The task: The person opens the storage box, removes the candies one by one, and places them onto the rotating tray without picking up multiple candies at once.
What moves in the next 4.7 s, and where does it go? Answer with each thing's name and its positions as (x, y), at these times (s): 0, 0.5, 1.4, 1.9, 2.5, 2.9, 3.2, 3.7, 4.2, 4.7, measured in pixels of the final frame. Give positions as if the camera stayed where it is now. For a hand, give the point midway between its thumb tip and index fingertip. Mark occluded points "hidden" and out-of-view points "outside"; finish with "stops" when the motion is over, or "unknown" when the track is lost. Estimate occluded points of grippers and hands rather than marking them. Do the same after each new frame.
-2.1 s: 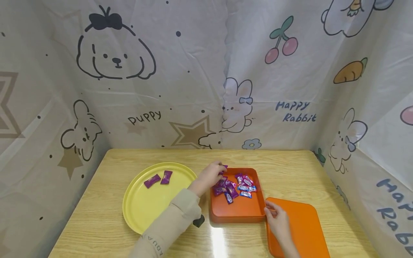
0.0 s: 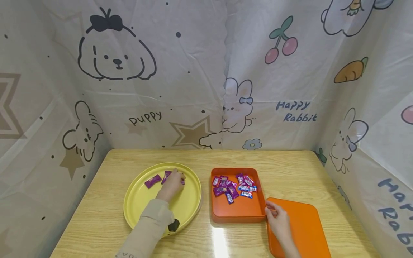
purple wrapped candy: (233, 191) (233, 191) (233, 191) (233, 191) (236, 195) (237, 194) (237, 194) (241, 190) (234, 177) (195, 169)
left hand: (181, 180) (186, 169) (229, 176) (232, 191) (233, 191) (232, 191) (232, 191) (236, 187) (230, 174) (194, 168)

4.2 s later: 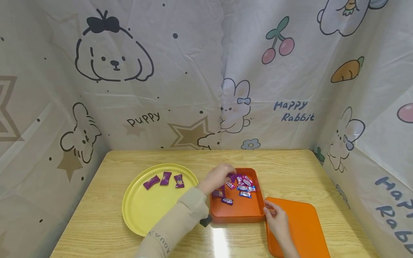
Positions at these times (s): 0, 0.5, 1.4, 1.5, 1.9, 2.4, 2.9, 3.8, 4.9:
purple wrapped candy: (232, 177) (193, 170) (147, 194) (147, 195) (146, 198) (146, 199) stops
left hand: (228, 174) (192, 169) (146, 191) (145, 193) (144, 197) (144, 197) (150, 184) (217, 176) (227, 198)

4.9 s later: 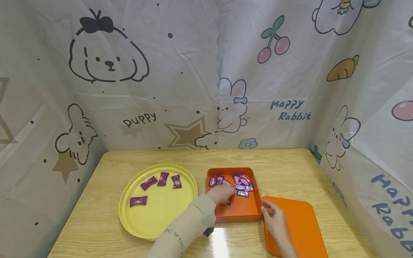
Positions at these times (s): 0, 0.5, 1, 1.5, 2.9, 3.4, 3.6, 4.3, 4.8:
dark blue wrapped candy: (228, 202) (228, 202) (229, 201) (231, 193) (162, 183) (156, 189) stops
left hand: (225, 198) (225, 197) (226, 199) (226, 192) (162, 183) (153, 189) stops

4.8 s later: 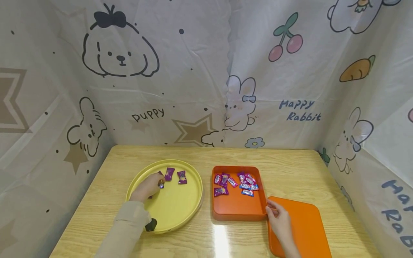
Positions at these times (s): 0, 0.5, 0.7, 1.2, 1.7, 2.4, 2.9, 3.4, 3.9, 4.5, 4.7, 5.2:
blue and white wrapped candy: (247, 193) (247, 193) (247, 193) (247, 193) (247, 193) (247, 193) (249, 196) (247, 198) (243, 198) (237, 183) (229, 176) (198, 169)
left hand: (159, 183) (168, 170) (179, 166) (216, 169) (237, 178) (248, 193) (244, 195) (241, 194) (240, 195) (233, 183) (225, 175) (196, 169)

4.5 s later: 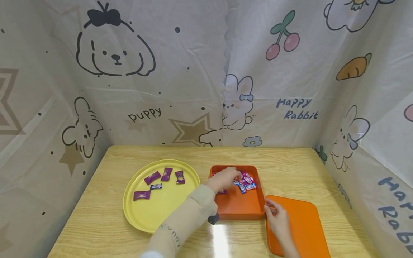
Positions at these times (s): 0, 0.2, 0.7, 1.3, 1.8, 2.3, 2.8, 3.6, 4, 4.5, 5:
blue and white wrapped candy: (236, 182) (227, 176) (196, 169) (188, 183) (188, 187) stops
left hand: (231, 182) (223, 175) (194, 169) (186, 182) (185, 185) (185, 184) (201, 167) (237, 183) (241, 189) stops

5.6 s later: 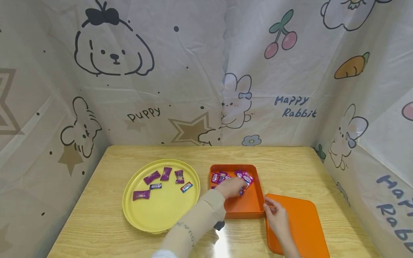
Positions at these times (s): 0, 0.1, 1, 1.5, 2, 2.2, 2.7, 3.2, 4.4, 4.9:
blue and white wrapped candy: (241, 192) (242, 190) (204, 178) (172, 179) (171, 184) (170, 184) (170, 185) hidden (167, 188) (167, 188)
left hand: (238, 190) (238, 188) (202, 177) (171, 179) (167, 183) (167, 183) (168, 183) (187, 167) (243, 182) (244, 189)

